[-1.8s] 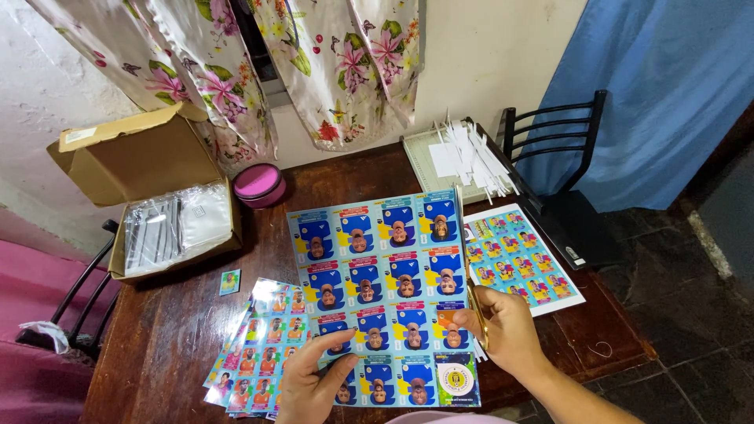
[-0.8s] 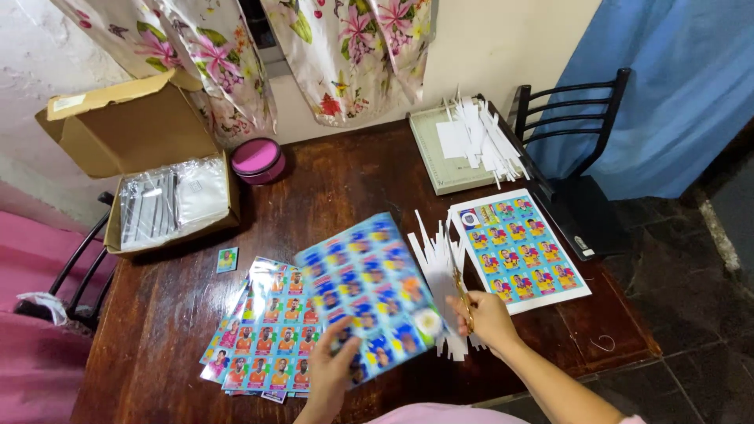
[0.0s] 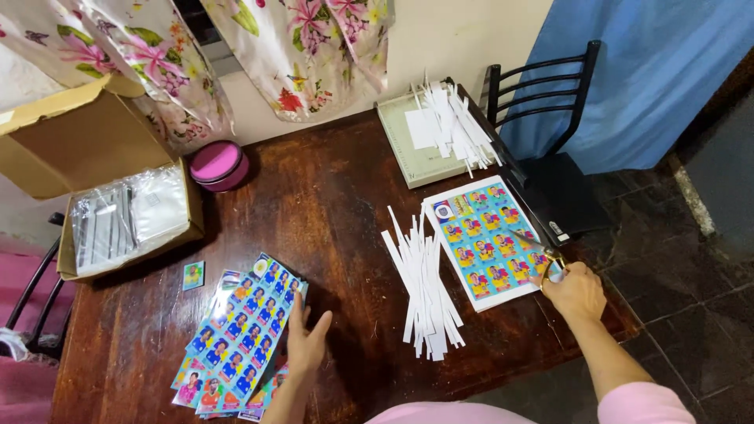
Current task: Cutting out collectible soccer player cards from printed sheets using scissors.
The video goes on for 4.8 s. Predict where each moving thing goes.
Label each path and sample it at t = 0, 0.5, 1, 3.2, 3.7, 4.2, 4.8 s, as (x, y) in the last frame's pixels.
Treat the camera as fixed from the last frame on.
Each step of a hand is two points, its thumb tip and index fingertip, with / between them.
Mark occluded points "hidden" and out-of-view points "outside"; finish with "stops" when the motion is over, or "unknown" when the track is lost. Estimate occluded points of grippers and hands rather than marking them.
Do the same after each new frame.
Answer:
gold-handled scissors: (548, 252) (536, 252) (544, 249) (439, 200) (440, 198) (451, 189) (560, 219)
sheet of yellow-jersey player cards: (489, 240) (489, 240) (489, 240) (489, 240) (489, 240) (491, 249) (496, 256)
left hand: (328, 315)/(296, 294) (313, 342)/(312, 326) (316, 357)/(316, 339) unknown
right hand: (530, 280)/(568, 275) (536, 276)/(560, 273) (545, 276)/(562, 271) (458, 214)/(456, 193) (460, 205)/(457, 191) (474, 192)/(468, 185) (551, 246)/(574, 239)

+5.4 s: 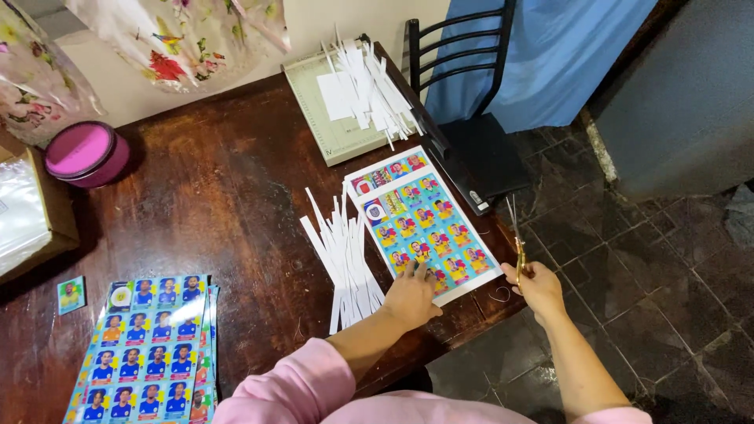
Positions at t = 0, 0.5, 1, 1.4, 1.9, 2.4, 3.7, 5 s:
gold-handled scissors: (520, 245) (520, 231) (380, 235) (414, 221) (374, 261) (342, 345) (322, 339) (328, 335)
sheet of yellow-jersey player cards: (429, 238) (441, 226) (324, 253) (294, 284) (168, 309) (82, 296) (80, 297) (76, 292)
left hand: (438, 313)/(428, 281) (421, 286)/(427, 269) (323, 378)/(297, 319) (211, 320)/(218, 302) (116, 397)/(105, 375) (28, 394)/(5, 367) (6, 415)/outside (6, 412)/outside
right hand: (505, 264)/(513, 272) (484, 254)/(497, 260) (375, 265)/(390, 255) (372, 280)/(388, 257) (356, 321)/(359, 298) (350, 407)/(359, 387) outside/(345, 385) (336, 423)/(348, 389)

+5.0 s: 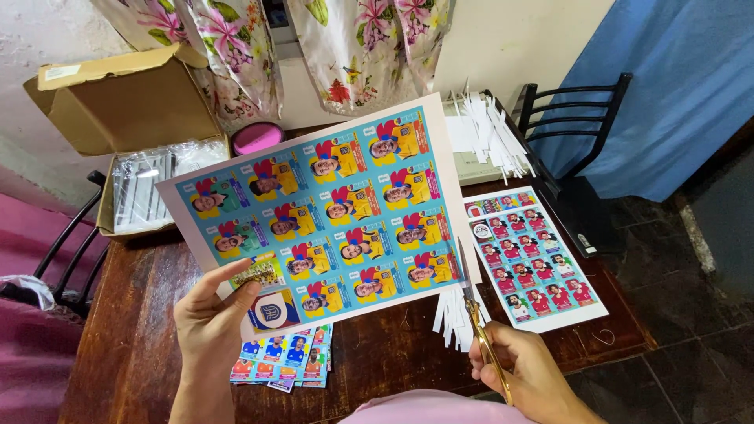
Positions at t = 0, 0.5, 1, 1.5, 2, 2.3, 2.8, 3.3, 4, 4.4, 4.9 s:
gold-handled scissors: (470, 304) (468, 304) (469, 306) (471, 313) (478, 316) (479, 316) (477, 314) (476, 316) (489, 293) stops
sheet of yellow-jersey player cards: (318, 218) (316, 219) (318, 222) (327, 235) (348, 261) (342, 261) (341, 259) (343, 260) (363, 283) stops
left hand: (254, 289)/(245, 264) (254, 288)/(246, 264) (254, 290)/(247, 266) (258, 295)/(254, 271) (276, 311)/(275, 288) (276, 310)/(274, 288) (277, 309)/(276, 289) (277, 310)/(276, 289) (287, 319)/(287, 299) stops
right hand: (480, 370)/(476, 358) (470, 368)/(474, 355) (464, 370)/(475, 361) (499, 368)/(482, 369) (484, 354)/(456, 324) (478, 357)/(466, 344) (461, 354)/(473, 347) (460, 352)/(470, 349) (481, 339)/(466, 298) (477, 338)/(465, 306) (484, 345)/(468, 309)

